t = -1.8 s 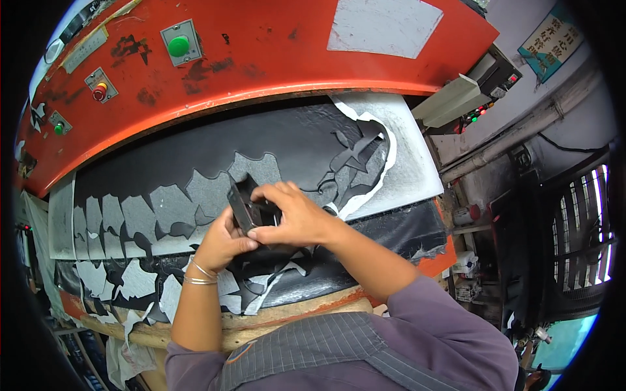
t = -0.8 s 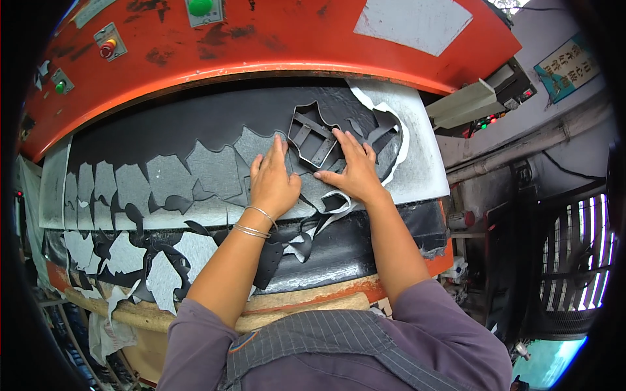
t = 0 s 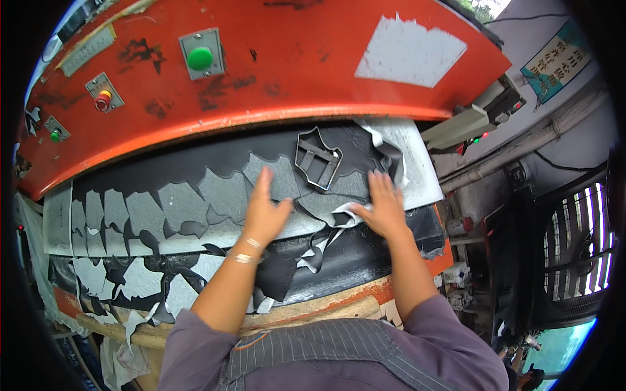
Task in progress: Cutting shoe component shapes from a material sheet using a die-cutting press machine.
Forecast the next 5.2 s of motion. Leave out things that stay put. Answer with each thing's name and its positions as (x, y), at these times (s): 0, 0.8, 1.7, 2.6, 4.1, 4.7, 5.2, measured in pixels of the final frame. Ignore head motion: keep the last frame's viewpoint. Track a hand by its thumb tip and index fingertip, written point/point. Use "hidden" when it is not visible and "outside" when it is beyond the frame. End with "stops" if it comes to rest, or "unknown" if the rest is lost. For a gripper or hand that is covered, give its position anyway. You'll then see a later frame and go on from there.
metal cutting die: (318, 159) (318, 159) (318, 159) (327, 226) (354, 143) hidden hidden
left hand: (284, 201)/(261, 167) (82, 232)/(79, 216) (268, 297)/(267, 301) (301, 247)/(299, 249) (319, 163)/(313, 129) (84, 179)/(70, 179) (156, 246)/(153, 236)
right hand: (352, 207)/(374, 172) (201, 239)/(223, 214) (289, 182)/(318, 147) (329, 248)/(318, 217) (372, 168)/(371, 138) (260, 181)/(274, 135) (292, 295)/(300, 268)

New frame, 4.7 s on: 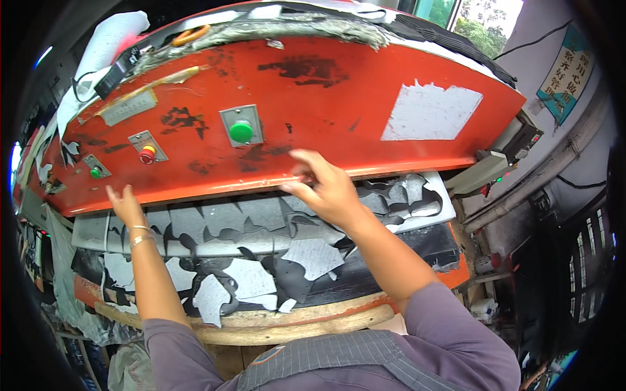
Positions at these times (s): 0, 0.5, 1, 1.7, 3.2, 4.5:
metal cutting die: hidden hidden hidden (357, 172) hidden (297, 321)
gray cut shoe piece: (313, 257) (313, 257) (307, 251) (257, 288) hidden hidden
stack of cut shoe pieces: hidden hidden hidden hidden (142, 297) (158, 279)
left hand: (126, 184)/(111, 182) (188, 247)/(186, 239) (287, 248)/(266, 236) (236, 288)/(222, 276) (132, 303)/(115, 294) (152, 279)/(141, 268)
right hand: (284, 188)/(295, 155) (306, 293)/(314, 272) (338, 325)/(337, 309) (359, 190)/(363, 166) (285, 340)/(259, 317) (192, 298)/(183, 278)

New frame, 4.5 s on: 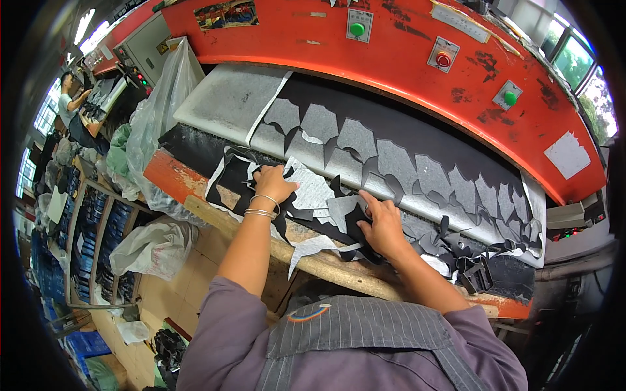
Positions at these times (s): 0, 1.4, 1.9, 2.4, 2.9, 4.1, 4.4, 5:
metal cutting die: (475, 276) (278, 266) hidden hidden hidden hidden (292, 114) (293, 114)
large black material sheet: (411, 142) (411, 142) (421, 138) (388, 145) (405, 154) (352, 127) (352, 121) (352, 121)
stack of cut shoe pieces: (307, 191) outside outside hidden hidden hidden hidden hidden
left hand: (296, 188)/(280, 170) outside (222, 195)/(221, 192) (286, 92)/(272, 97) (263, 98)/(254, 103) (267, 122)/(272, 114) (268, 123)/(264, 99) (265, 126)/(264, 103)
right hand: (361, 226)/(363, 202) (437, 121)/(438, 101) (508, 182)/(503, 168) (486, 191)/(492, 198) (484, 207)/(487, 215) (362, 199)/(371, 160) (301, 135)/(285, 118) (291, 137)/(312, 107)

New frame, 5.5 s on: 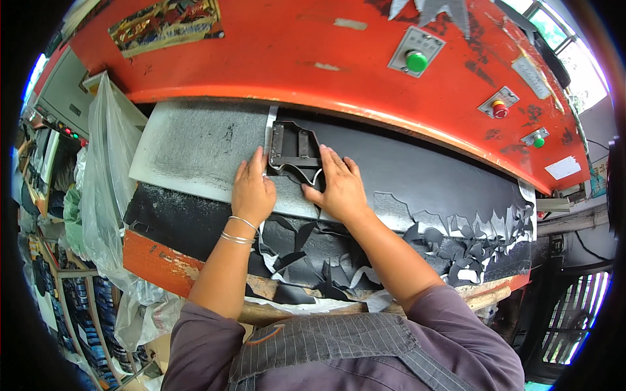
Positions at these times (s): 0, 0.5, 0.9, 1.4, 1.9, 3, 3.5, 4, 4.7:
metal cutting die: (294, 152) hidden hidden hidden (290, 152) (349, 150) (346, 159) hidden hidden
left hand: (263, 178)/(257, 146) (447, 159)/(429, 161) (333, 285)/(319, 286) (311, 309)/(301, 308) (278, 224)/(272, 193) (318, 191)/(309, 152) (314, 186)/(306, 150) (444, 180)/(421, 187) (320, 308)/(310, 306)
right hand: (305, 189)/(326, 146) (564, 188)/(563, 189) (409, 284)/(417, 262) (336, 325)/(336, 312) (289, 186)/(296, 152) (357, 187)/(380, 150) (391, 181)/(420, 145) (558, 194)/(561, 196) (343, 321)/(346, 309)

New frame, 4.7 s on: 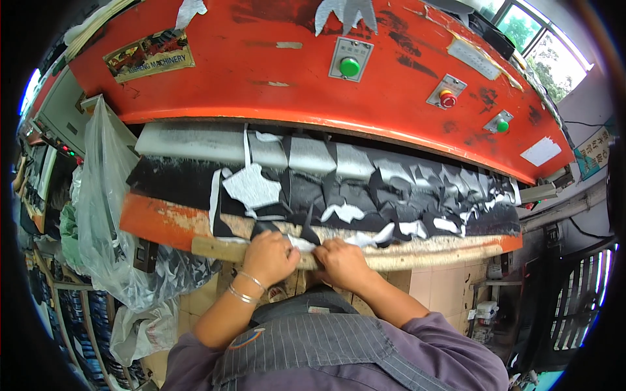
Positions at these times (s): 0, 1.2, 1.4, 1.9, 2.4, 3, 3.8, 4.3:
metal cutting die: hidden (352, 135) (347, 135) (351, 134) (365, 141) (362, 138) (359, 135) (357, 188)
left hand: (295, 251)/(287, 252) (296, 184)/(306, 155) (319, 172)/(323, 150) (327, 170)/(329, 152) (344, 128)/(342, 126) (352, 242)/(345, 243) (356, 232)/(357, 225) (337, 213)/(331, 183)
right hand: (320, 270)/(321, 256) (355, 155)/(356, 137) (355, 164)/(366, 135) (362, 168)/(375, 141) (489, 128)/(500, 119) (377, 271)/(375, 240) (355, 169)/(359, 141) (363, 211)/(355, 193)

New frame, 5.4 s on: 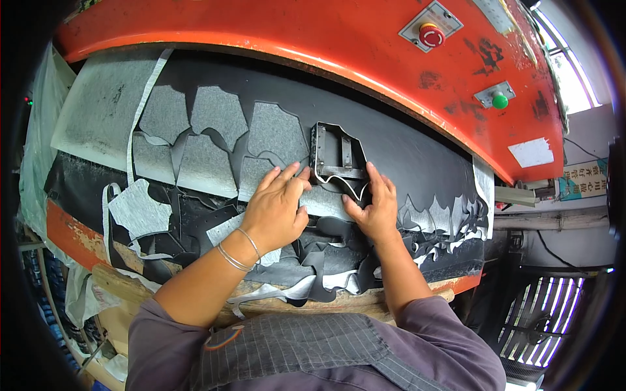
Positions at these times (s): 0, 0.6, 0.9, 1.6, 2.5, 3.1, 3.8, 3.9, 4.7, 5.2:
metal cutting die: (339, 159) (387, 240) (387, 240) (387, 240) (383, 173) (386, 168) (401, 177) stops
gray cut shoe piece: hidden hidden hidden hidden (315, 257) (340, 260) stops
left hand: (301, 208)/(305, 190) (267, 69)/(257, 83) (253, 187)/(230, 206) (278, 313)/(266, 307) (284, 254)/(280, 218) (344, 197)/(347, 173) (318, 145)/(315, 133) (289, 105)/(285, 105) (343, 316)/(331, 304) (339, 303)/(326, 304)
right hand: (347, 200)/(370, 166) (542, 182)/(545, 177) (470, 215)/(496, 199) (308, 320)/(307, 297) (367, 197)/(371, 171) (380, 201)/(400, 168) (452, 182)/(469, 161) (491, 172)/(505, 159) (347, 317)/(353, 298) (370, 245)/(375, 211)

